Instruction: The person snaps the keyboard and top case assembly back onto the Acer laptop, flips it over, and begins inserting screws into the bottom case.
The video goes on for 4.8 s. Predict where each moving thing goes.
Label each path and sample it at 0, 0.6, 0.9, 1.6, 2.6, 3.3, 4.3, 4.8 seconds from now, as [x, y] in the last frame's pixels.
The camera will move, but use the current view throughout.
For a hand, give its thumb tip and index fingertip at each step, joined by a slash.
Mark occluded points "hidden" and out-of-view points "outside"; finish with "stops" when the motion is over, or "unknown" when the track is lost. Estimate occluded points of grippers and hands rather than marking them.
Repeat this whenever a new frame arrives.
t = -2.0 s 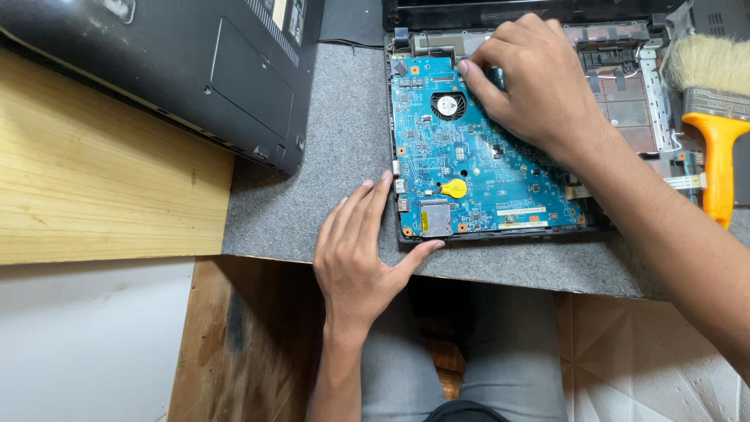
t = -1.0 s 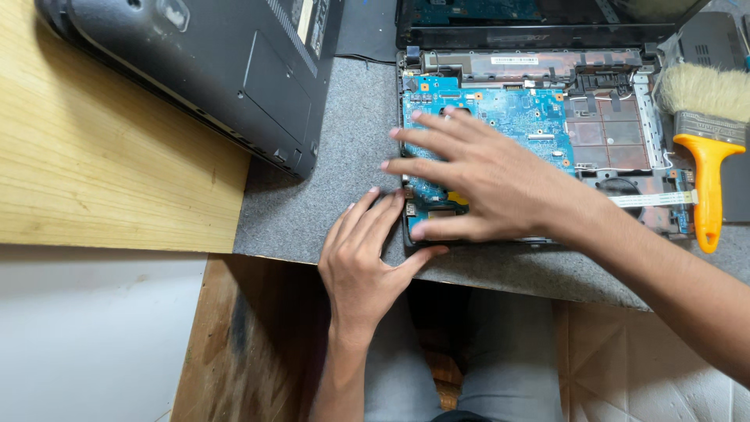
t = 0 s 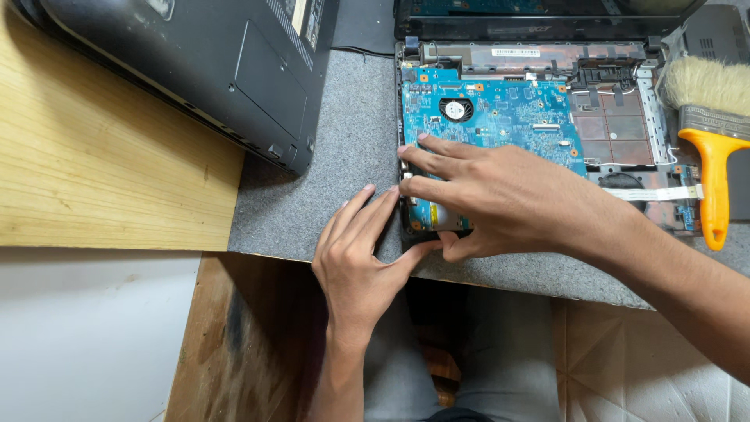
blue laptop motherboard: [492, 134] [490, 150] [490, 153] [486, 152] [499, 159] [495, 156] [514, 131] [489, 135]
left hand: [435, 242]/[399, 199] [433, 241]/[401, 200] [432, 242]/[401, 200] [446, 253]/[393, 192] [446, 244]/[414, 195] [432, 244]/[403, 192] [445, 253]/[361, 174] [417, 243]/[364, 173]
right hand: [447, 250]/[409, 197] [446, 239]/[415, 220] [448, 251]/[418, 223] [512, 169]/[520, 140] [573, 145]/[572, 135] [562, 175]/[574, 143] [423, 266]/[407, 185] [399, 244]/[396, 208]

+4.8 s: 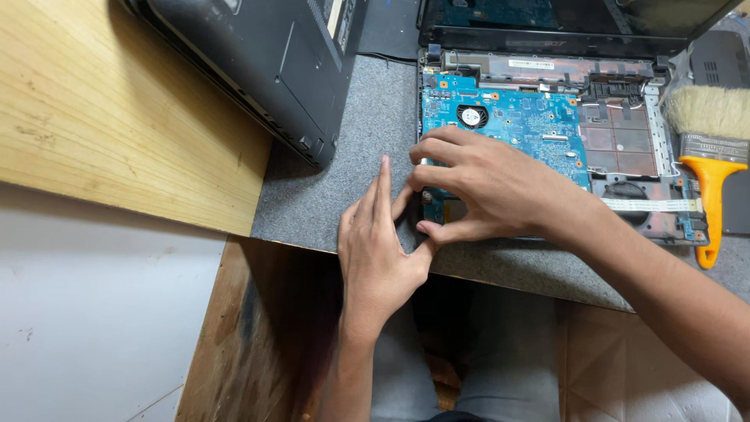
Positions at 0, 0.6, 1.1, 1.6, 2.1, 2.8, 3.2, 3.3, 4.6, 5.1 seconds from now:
blue laptop motherboard: [510, 135] [503, 128] [511, 155] [510, 155] [509, 155] [503, 157] [504, 160] [524, 158] [514, 153] [514, 153]
white ribbon cable: [642, 205] [642, 205] [642, 205] [642, 205] [642, 205] [642, 205] [642, 205] [642, 205] outside outside
left hand: [434, 236]/[388, 166] [453, 241]/[417, 180] [463, 239]/[426, 186] [459, 241]/[426, 188] [452, 232]/[427, 184] [467, 244]/[425, 184] [511, 238]/[488, 167] [538, 226]/[514, 151] [591, 199]/[612, 178] [623, 243]/[625, 216]
right hand: [419, 234]/[417, 200] [439, 207]/[424, 167] [590, 144]/[592, 138] [576, 159]/[593, 136] [581, 155]/[593, 137] [565, 159]/[589, 145] [553, 173]/[585, 146] [559, 171]/[601, 111] [681, 222]/[686, 201] [702, 220]/[705, 211]

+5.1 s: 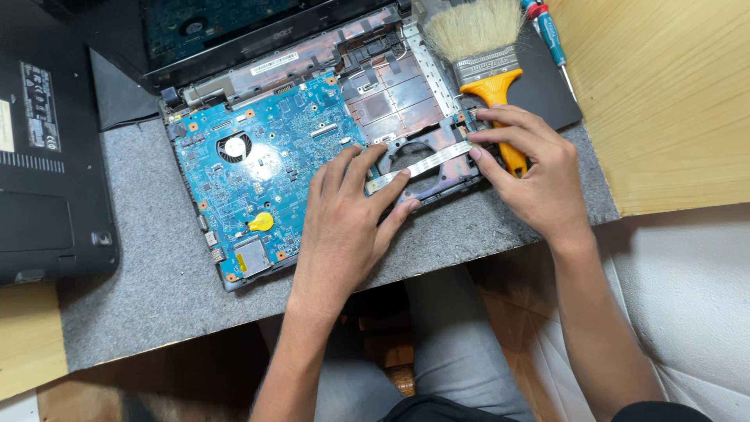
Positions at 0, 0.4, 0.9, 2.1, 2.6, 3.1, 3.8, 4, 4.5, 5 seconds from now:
white ribbon cable: [422, 165] [430, 161] [451, 147] [320, 194] [280, 217] [280, 213] [348, 174] [348, 155] [370, 159] [368, 164]
left hand: [414, 208]/[406, 181] [414, 200]/[408, 176] [442, 163]/[437, 143] [277, 212]/[264, 221] [281, 228]/[270, 224] [209, 250]/[210, 238] [211, 243]/[212, 238] [210, 244]/[213, 239] [207, 245]/[212, 240] [205, 248]/[211, 242]
right hand: [475, 152]/[472, 144] [503, 151]/[481, 142] [505, 147]/[489, 128] [505, 140]/[482, 132] [312, 242]/[288, 226] [296, 225]/[286, 220] [331, 166]/[329, 170] [336, 152]/[334, 154] [365, 135]/[364, 128] [354, 130]/[347, 99]

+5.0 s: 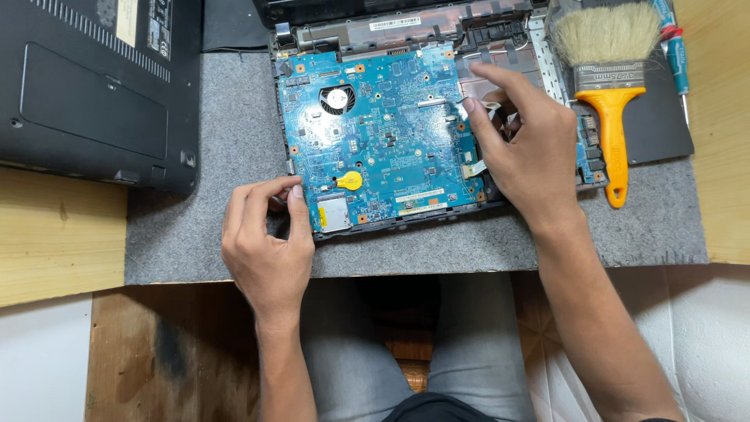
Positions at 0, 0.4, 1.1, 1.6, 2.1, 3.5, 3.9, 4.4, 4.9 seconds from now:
white ribbon cable: [483, 147] [473, 134] [459, 117] [507, 149] [505, 157] [491, 154] [491, 154] [491, 154] [520, 154]
left hand: [291, 194]/[297, 189] [293, 196]/[298, 192] [294, 198]/[298, 191] [291, 196]/[297, 191] [292, 196]/[298, 191] [292, 196]/[299, 191] [362, 182]/[359, 152] [455, 176]/[454, 135] [547, 232]/[531, 172]
right hand: [468, 109]/[473, 74] [436, 124]/[442, 121] [432, 125]/[448, 115] [498, 73]/[459, 97] [492, 85]/[508, 62] [446, 117]/[452, 83] [626, 164]/[647, 140] [607, 167]/[623, 140] [588, 173]/[587, 155]

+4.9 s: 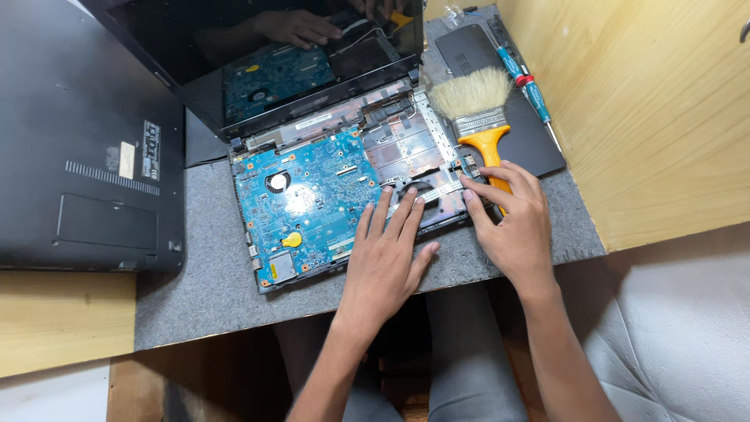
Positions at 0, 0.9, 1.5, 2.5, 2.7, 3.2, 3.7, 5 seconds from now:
white ribbon cable: [434, 193] [403, 198] stops
Acer laptop chassis with screen: [330, 131] [334, 136] [327, 127] [326, 127] [332, 126] [332, 130] [360, 182] [350, 167]
left hand: [441, 251]/[423, 207] [215, 128]/[213, 114] [205, 118]/[205, 150] [176, 107]/[190, 82] [150, 112]/[191, 71] [170, 88]/[130, 85] [221, 256]/[251, 258] [221, 209]/[227, 206]
right hand: [468, 200]/[463, 186] [481, 195]/[481, 177] [472, 200]/[475, 195] [487, 171]/[489, 163] [450, 190]/[478, 145] [443, 192]/[455, 165] [523, 146]/[514, 136] outside

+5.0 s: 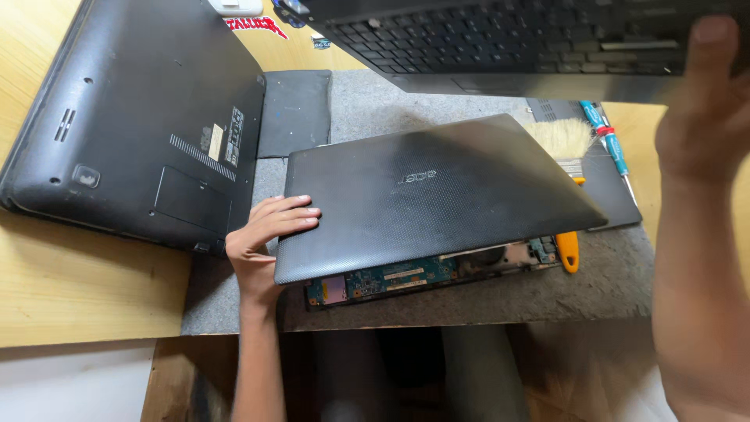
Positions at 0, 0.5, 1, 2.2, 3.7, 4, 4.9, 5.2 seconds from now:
Acer laptop chassis with screen: [431, 205] [423, 209] [426, 202] [402, 155] [381, 139] stops
keyboard and top case assembly: [551, 45] [586, 300] [599, 396] [465, 414] [388, 229] [378, 229] [373, 228] [389, 224]
left hand: [310, 234]/[315, 231] [313, 225]/[316, 224] [305, 222]/[309, 218] [277, 44]/[244, 88] [305, 278]/[281, 239] [314, 268]/[298, 227] [324, 273]/[311, 234] [367, 288]/[319, 232]

